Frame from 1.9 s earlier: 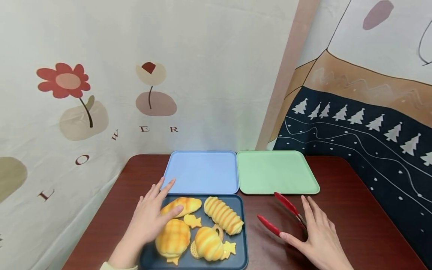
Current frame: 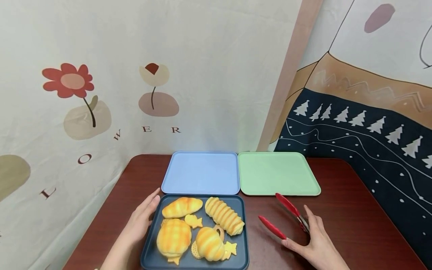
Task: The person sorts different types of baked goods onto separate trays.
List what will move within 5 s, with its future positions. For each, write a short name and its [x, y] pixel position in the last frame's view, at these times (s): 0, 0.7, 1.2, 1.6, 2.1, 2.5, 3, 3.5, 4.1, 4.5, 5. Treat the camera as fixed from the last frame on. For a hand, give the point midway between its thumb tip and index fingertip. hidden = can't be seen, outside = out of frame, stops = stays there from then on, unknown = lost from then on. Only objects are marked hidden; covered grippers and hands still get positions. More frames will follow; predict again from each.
red-tipped metal tongs: [296, 227] [297, 228] [296, 226] [288, 225] [279, 227] [272, 229] [267, 233] [262, 235] [261, 236] [262, 231] [261, 221]
long ridged spiral bread: [225, 216] [225, 216] [225, 216] [225, 216] [225, 216] [225, 216] [225, 216] [225, 216] [224, 215] [225, 210] [224, 201]
left hand: [152, 193] [149, 194] [153, 206] [151, 209] stops
right hand: [289, 222] [286, 232] [286, 226] [278, 224] [268, 225] [259, 228] [253, 234] [248, 239] [249, 241] [250, 235] [251, 223]

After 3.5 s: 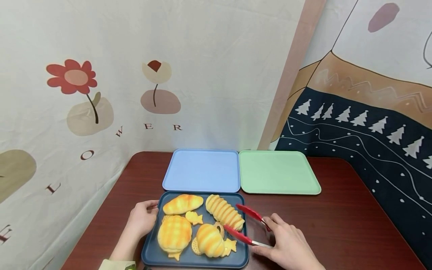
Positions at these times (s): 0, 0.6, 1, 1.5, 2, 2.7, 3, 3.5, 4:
red-tipped metal tongs: [262, 233] [261, 234] [262, 229] [262, 219] [261, 206] [257, 188] [256, 183] stops
long ridged spiral bread: [225, 212] [224, 212] [225, 208] [224, 199] [223, 190] [220, 180] stops
right hand: [248, 237] [249, 238] [250, 233] [251, 220] [250, 208] [246, 189] [244, 184] stops

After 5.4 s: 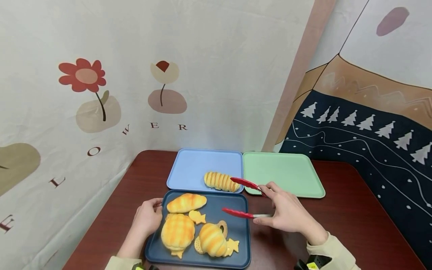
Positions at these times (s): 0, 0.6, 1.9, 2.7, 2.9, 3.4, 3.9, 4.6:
red-tipped metal tongs: [263, 204] [257, 220] [246, 239] [246, 242] [247, 241] [249, 237] [255, 222] [259, 201]
small striped croissant: [213, 240] [213, 240] [213, 240] [213, 237] [214, 237] [215, 231] [222, 217] [226, 198]
right hand: [250, 204] [244, 221] [233, 242] [234, 247] [235, 246] [237, 241] [244, 225] [248, 204]

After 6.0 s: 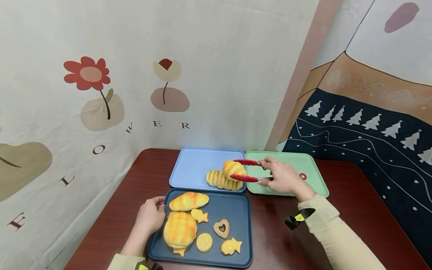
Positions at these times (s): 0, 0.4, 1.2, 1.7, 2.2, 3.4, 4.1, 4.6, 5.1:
red-tipped metal tongs: [264, 172] [263, 167] [259, 161] [257, 160] [257, 161] [263, 163] [259, 171] [249, 183] [240, 202]
small striped croissant: [234, 170] [234, 165] [233, 161] stops
right hand: [252, 173] [252, 168] [249, 161] [248, 160] [247, 161] [253, 162] [247, 173] [236, 183] [227, 201]

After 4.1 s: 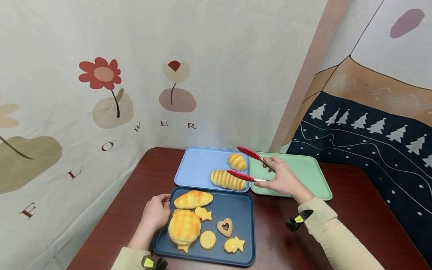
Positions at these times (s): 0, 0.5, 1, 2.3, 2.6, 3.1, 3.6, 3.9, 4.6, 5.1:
red-tipped metal tongs: [263, 171] [253, 182] [244, 201] [222, 223] [221, 223] [220, 223] [219, 223] [219, 220] [223, 204] [226, 185]
round crosshatched bun: [184, 227] [184, 227] [184, 227] [184, 227] [184, 227] [184, 227] [184, 227] [184, 225] [188, 206] [194, 185]
right hand: [251, 173] [240, 183] [231, 200] [209, 223] [208, 225] [207, 225] [206, 226] [207, 224] [212, 207] [217, 186]

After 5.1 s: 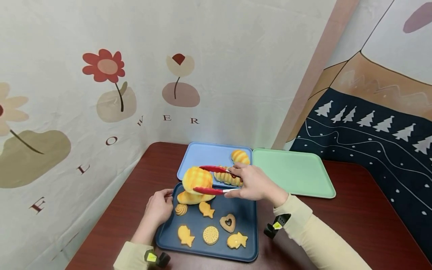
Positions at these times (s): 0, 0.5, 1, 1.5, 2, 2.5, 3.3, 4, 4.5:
red-tipped metal tongs: [229, 181] [228, 166] [232, 155] [234, 153] [233, 153] [233, 154] [241, 154] [245, 175] [234, 189]
round crosshatched bun: [198, 181] [201, 163] [208, 152] [211, 151] [211, 153] stops
right hand: [221, 182] [220, 167] [223, 156] [225, 153] [223, 153] [223, 154] [232, 154] [236, 174] [223, 189]

